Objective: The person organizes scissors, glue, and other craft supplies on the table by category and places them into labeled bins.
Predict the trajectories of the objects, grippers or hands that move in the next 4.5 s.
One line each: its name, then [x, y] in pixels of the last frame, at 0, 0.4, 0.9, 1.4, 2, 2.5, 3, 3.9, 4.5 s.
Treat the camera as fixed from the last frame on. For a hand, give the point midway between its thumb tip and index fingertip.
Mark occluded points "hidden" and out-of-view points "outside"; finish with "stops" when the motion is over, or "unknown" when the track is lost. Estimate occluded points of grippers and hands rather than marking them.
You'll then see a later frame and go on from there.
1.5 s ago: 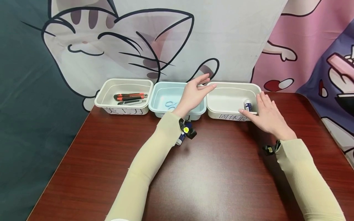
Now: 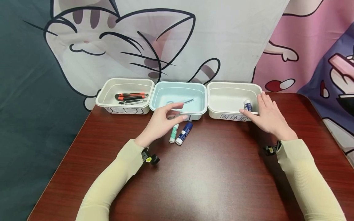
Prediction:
green and white glue stick: [174, 133] [174, 133] [174, 133] [174, 133] [171, 131] [171, 130] [171, 130] [178, 125] [187, 120]
left hand: [184, 111] [179, 121] [174, 127] [175, 125] [173, 127] [174, 127] [174, 127] [180, 121] [190, 115]

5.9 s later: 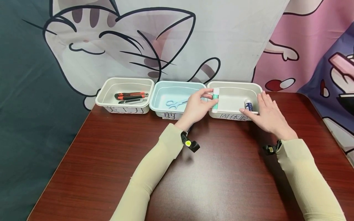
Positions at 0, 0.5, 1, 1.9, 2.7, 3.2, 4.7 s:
green and white glue stick: [216, 100] [220, 90] [243, 106] stops
left hand: [217, 94] [221, 85] [225, 82] [217, 83] [196, 104] [187, 121] [192, 132]

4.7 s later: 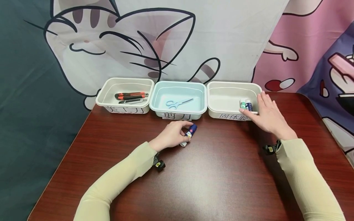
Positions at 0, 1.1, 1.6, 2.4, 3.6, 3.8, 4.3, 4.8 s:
dark blue glue stick: [189, 135] [193, 135] [200, 130] [211, 124] [215, 94] [216, 87] [218, 87] [236, 107]
left hand: [192, 132] [195, 134] [202, 129] [214, 123] [216, 93] [217, 86] [218, 78] [218, 81]

